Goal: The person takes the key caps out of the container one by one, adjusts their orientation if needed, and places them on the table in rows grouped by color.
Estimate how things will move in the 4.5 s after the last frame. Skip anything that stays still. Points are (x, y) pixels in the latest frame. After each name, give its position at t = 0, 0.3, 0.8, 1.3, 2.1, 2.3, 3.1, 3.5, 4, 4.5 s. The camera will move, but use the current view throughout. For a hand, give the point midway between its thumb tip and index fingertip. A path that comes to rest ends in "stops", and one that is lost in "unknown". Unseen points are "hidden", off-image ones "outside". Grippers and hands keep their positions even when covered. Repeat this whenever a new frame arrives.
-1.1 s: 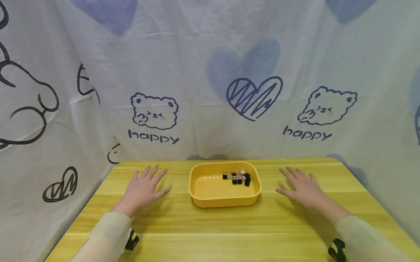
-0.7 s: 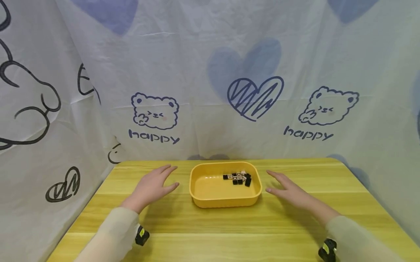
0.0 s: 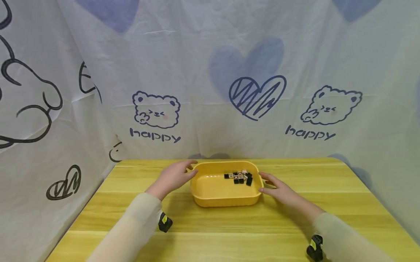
left hand: (198, 165) (207, 162) (222, 159) (232, 158) (239, 170) (238, 173) (235, 181) (235, 182) (235, 180) (235, 176)

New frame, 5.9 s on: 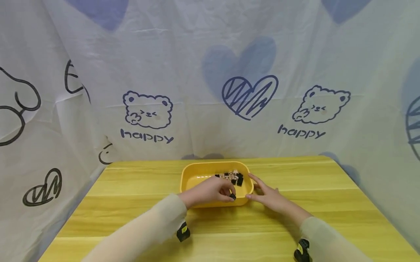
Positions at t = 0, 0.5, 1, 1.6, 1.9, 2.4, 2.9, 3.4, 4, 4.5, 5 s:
black key cap: (233, 196) (242, 210) (245, 218) stops
left hand: (232, 196) (241, 209) (245, 215) (245, 216) (245, 216) (244, 210) (240, 184) (238, 178) (240, 179) (239, 181) (235, 184)

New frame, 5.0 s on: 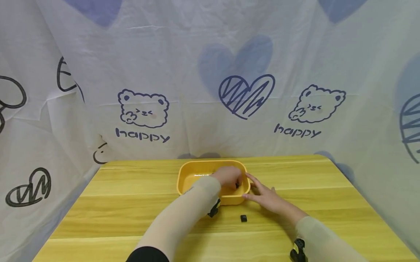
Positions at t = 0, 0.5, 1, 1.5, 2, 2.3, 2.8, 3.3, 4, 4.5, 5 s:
black key cap: (237, 185) (237, 183) (237, 183) (239, 186) (237, 196) (236, 198) (237, 210) (236, 218) stops
left hand: (232, 184) (235, 182) (236, 182) (237, 185) (235, 193) (234, 195) (234, 207) (234, 215) (232, 215) (231, 212) (234, 193)

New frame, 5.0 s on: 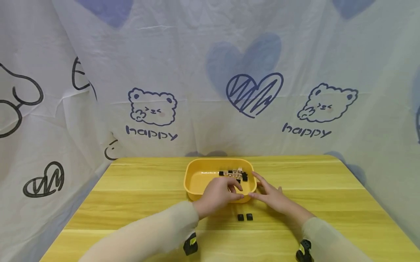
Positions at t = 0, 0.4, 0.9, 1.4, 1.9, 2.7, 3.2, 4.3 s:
left hand: (240, 191) (239, 178) (239, 178) (238, 179) (238, 182) (238, 186) (236, 180) (232, 184)

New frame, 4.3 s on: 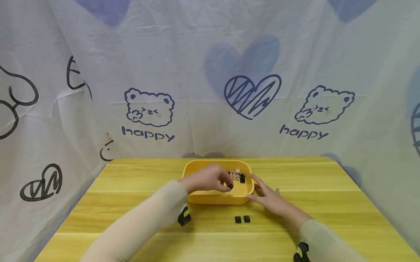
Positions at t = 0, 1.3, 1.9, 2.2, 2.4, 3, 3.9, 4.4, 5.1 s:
black key cap: (230, 186) (229, 216) (229, 219) stops
left hand: (229, 186) (227, 213) (227, 215) (225, 215) (225, 216) (226, 215) (225, 180) (225, 165) (220, 167)

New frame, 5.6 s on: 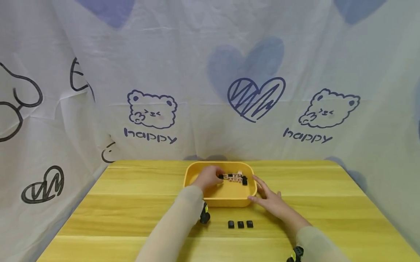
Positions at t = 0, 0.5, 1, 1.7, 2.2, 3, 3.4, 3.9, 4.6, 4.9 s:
black key cap: (221, 177) (222, 181) (225, 180) (229, 181) (229, 187) (226, 209) (221, 218) (223, 223) stops
left hand: (222, 175) (222, 178) (226, 180) (229, 180) (229, 186) (224, 206) (219, 214) (220, 220) (220, 220) (221, 215)

